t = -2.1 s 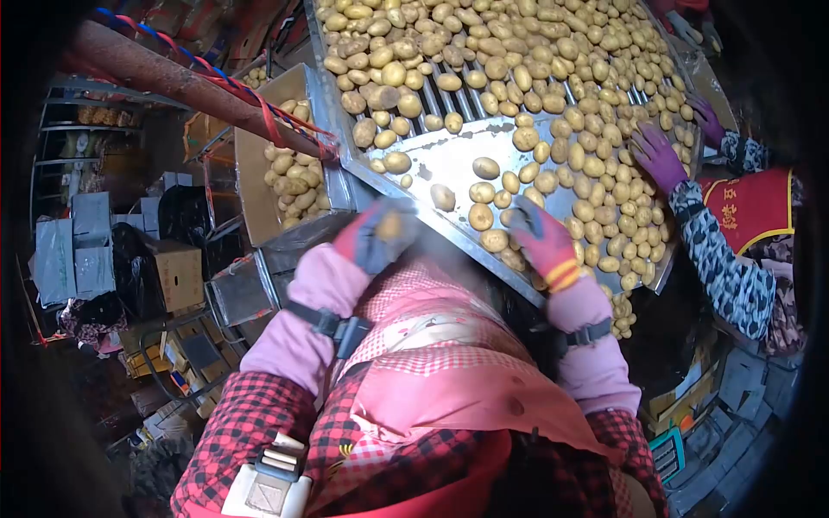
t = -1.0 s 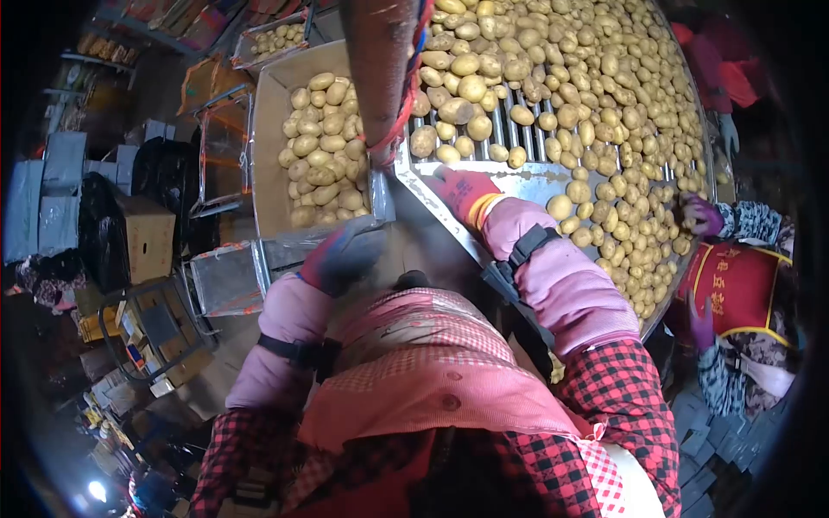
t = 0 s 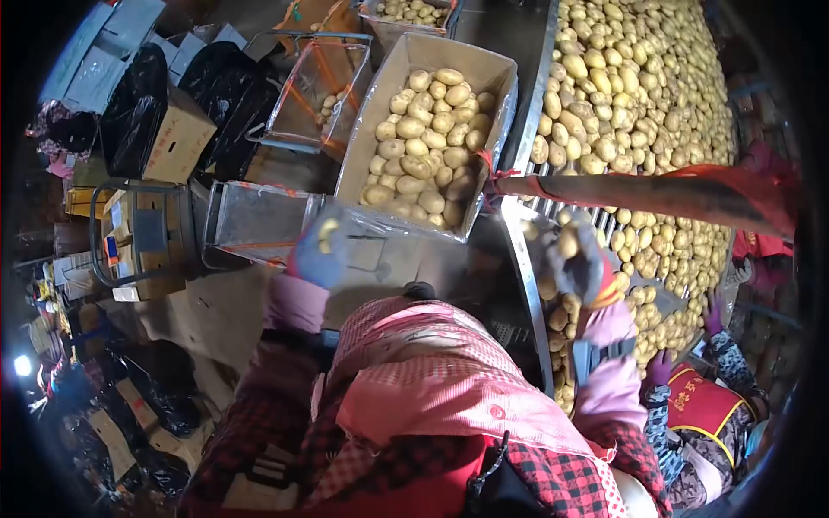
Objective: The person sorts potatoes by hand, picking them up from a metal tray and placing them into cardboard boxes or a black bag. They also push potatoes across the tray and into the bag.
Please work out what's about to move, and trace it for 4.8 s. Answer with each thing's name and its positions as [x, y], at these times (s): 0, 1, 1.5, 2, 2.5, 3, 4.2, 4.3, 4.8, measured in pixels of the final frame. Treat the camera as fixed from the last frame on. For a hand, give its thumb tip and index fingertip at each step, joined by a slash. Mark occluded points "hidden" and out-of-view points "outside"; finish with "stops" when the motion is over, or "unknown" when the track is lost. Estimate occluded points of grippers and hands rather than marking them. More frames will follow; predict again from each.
left hand: [340, 230]/[348, 222] [464, 256]/[472, 244] [582, 273]/[598, 251] [559, 305]/[579, 295] [562, 304]/[585, 296] [561, 314]/[587, 305] [563, 315]/[594, 303] [565, 327]/[596, 315] [562, 283]/[586, 254]
right hand: [577, 224]/[562, 215] [535, 352]/[524, 331] [529, 433]/[530, 412] [556, 428]/[559, 418] [558, 414]/[579, 413] [571, 403]/[582, 396] [566, 453]/[572, 453] [577, 433]/[589, 434] [572, 405]/[594, 401]

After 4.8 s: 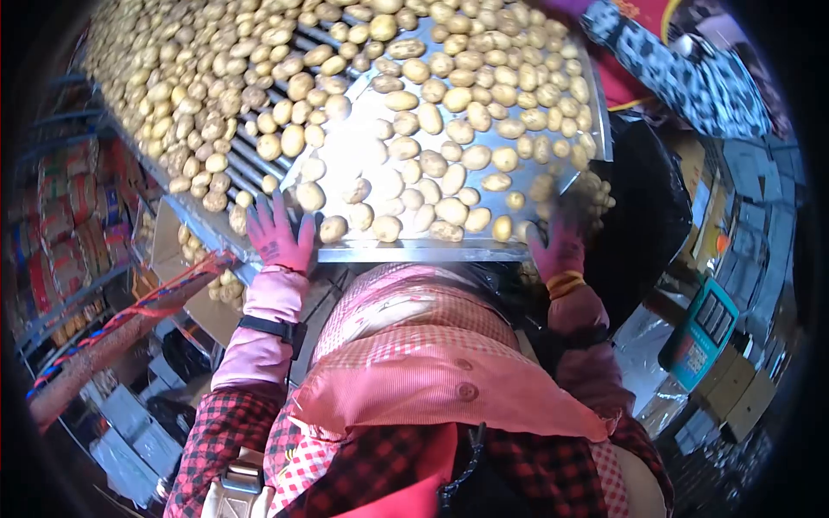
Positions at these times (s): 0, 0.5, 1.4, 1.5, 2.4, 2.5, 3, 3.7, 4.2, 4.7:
large yellow potato: hidden hidden hidden hidden hidden hidden hidden hidden [335, 125] [265, 229]
left hand: [316, 220]/[285, 190] [307, 219]/[280, 189] [269, 205]/[242, 188] [267, 206]/[242, 189] [280, 213]/[258, 193] [283, 216]/[265, 194] [275, 207]/[248, 184] [269, 205]/[247, 186] [270, 205]/[251, 183] [275, 230]/[269, 206]
right hand: [518, 230]/[538, 192] [493, 133]/[503, 98] [374, 59]/[355, 39] [375, 58]/[359, 42] [492, 341]/[499, 337] [476, 353]/[484, 342] [454, 181]/[472, 136] [364, 70]/[356, 47] [326, 146]/[332, 105] [316, 70]/[312, 42]

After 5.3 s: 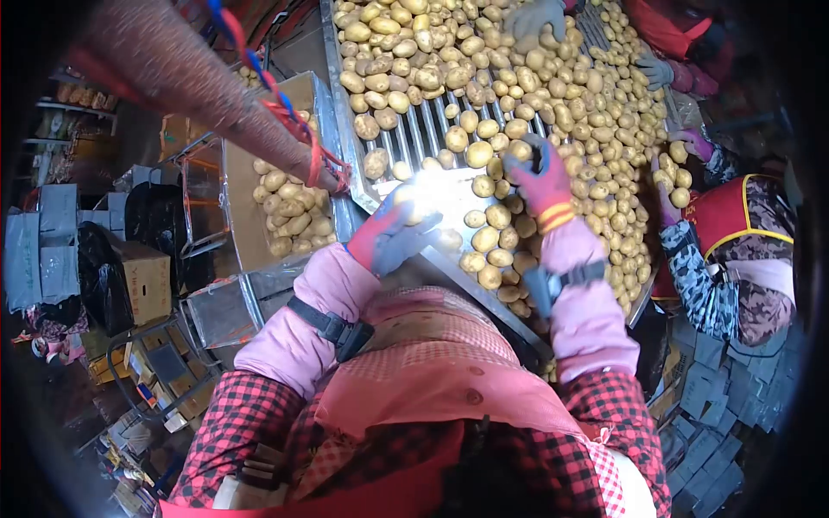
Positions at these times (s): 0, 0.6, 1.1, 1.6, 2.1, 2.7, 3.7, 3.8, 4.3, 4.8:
round blemished brown potato: [448, 241] [311, 252] [150, 162] hidden hidden hidden hidden hidden hidden hidden
large yellow potato: [408, 202] [263, 244] [139, 164] hidden hidden hidden hidden hidden hidden hidden
left hand: [416, 209]/[423, 182] [247, 247]/[274, 226] [128, 208]/[152, 179] [338, 234]/[370, 232] [464, 183]/[456, 150] [448, 215]/[442, 174] [519, 276]/[548, 248] [510, 249]/[536, 219] [496, 226]/[511, 188] [508, 274]/[534, 245]
right hand: [505, 167]/[523, 142] [415, 247]/[410, 212] [413, 286]/[413, 256] [463, 330]/[480, 306] [522, 361]/[541, 340] [584, 344]/[610, 332] [556, 322]/[581, 300] [570, 336]/[594, 318] [606, 216]/[619, 204] [608, 265]/[630, 254]

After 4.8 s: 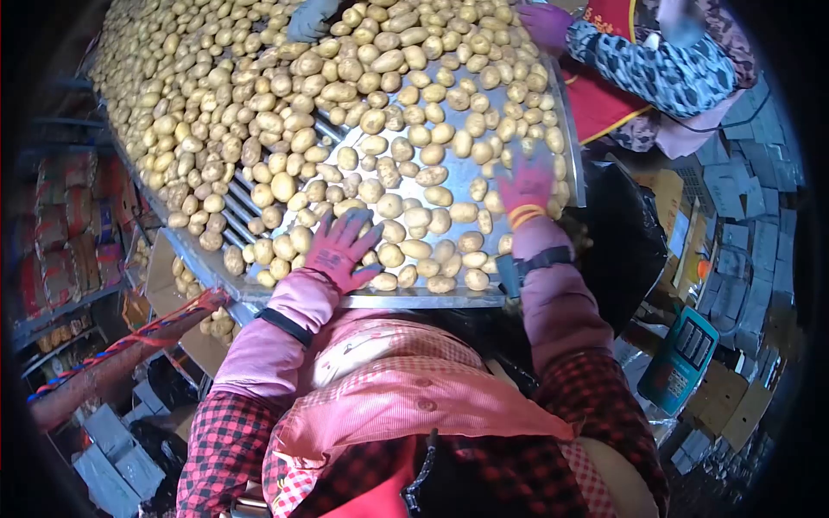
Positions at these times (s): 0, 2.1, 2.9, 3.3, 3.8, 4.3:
left hand: [377, 271]/[380, 227] [256, 261]/[238, 241] [251, 259]/[236, 240] [252, 261]/[238, 242] [250, 213]/[256, 199] [245, 251]/[253, 231]
right hand: [491, 173]/[506, 141] [273, 157]/[259, 157] [278, 160]/[274, 157] [291, 165]/[282, 155] [276, 210]/[268, 196] [261, 135]/[257, 130]

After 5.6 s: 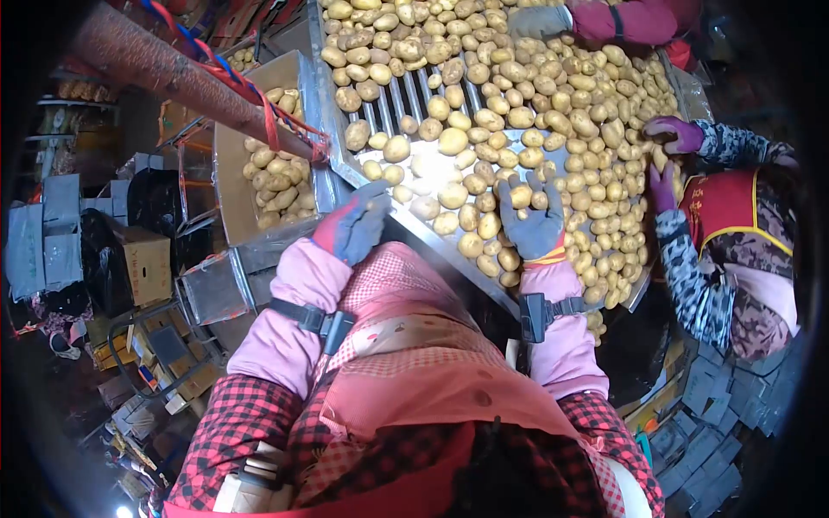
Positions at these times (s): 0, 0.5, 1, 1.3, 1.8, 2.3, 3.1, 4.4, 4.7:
tiny potato: [370, 205] [323, 219] [223, 290] hidden hidden hidden hidden hidden hidden
handful of small potatoes: [527, 198] [514, 229] [221, 189] hidden hidden hidden hidden hidden hidden
left hand: [361, 193]/[384, 187] [312, 212]/[332, 204] [229, 298]/[227, 290] [237, 276]/[234, 261] [391, 213]/[409, 188] [485, 208]/[509, 192] [510, 270]/[535, 256] [511, 295]/[538, 280] [452, 172]/[460, 137]
right hand: [520, 200]/[515, 178] [534, 224]/[518, 206] [235, 203]/[227, 193] [283, 184]/[275, 191] [478, 348]/[468, 330] [551, 383]/[550, 364] [569, 386]/[567, 380] [622, 250]/[639, 241] [572, 315]/[592, 302]

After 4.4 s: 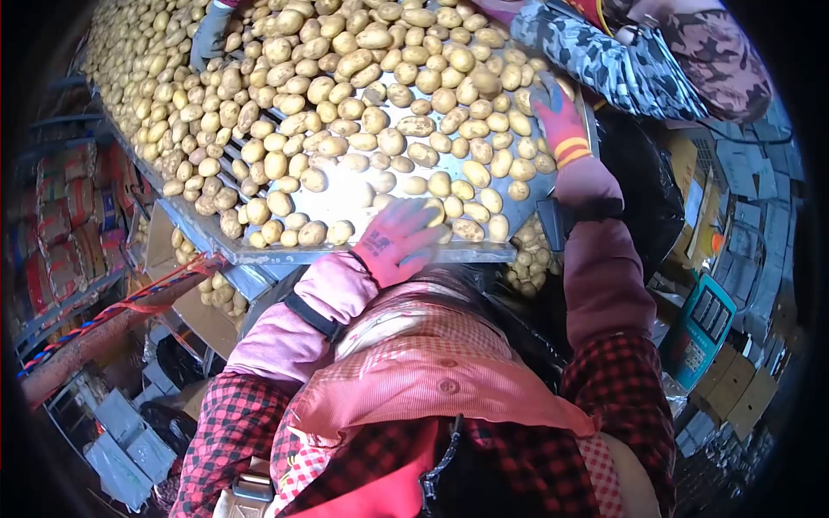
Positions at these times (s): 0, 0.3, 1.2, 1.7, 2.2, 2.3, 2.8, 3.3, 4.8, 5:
small oval yellow potato: hidden hidden [356, 219] [339, 244] [304, 261] [301, 264] [275, 297] [266, 317] [282, 407] [283, 409]
pair of tan potatoes: hidden hidden hidden hidden hidden hidden [308, 200] hidden [225, 437] [230, 433]
left hand: [420, 256]/[436, 222] [296, 196]/[274, 167] [359, 244]/[356, 215] [332, 230]/[358, 223] [280, 248]/[314, 235] [278, 252]/[309, 239] [268, 296]/[280, 276] [262, 318]/[269, 300] [273, 405]/[274, 393] [276, 408]/[277, 395]
right hand: [525, 109]/[539, 84] [529, 211]/[543, 182] [467, 214]/[463, 177] [420, 164]/[395, 140] [394, 190]/[385, 162] [404, 185]/[391, 162] [283, 172]/[287, 186] [248, 227]/[245, 208] [218, 433]/[218, 433] [212, 411]/[218, 417]

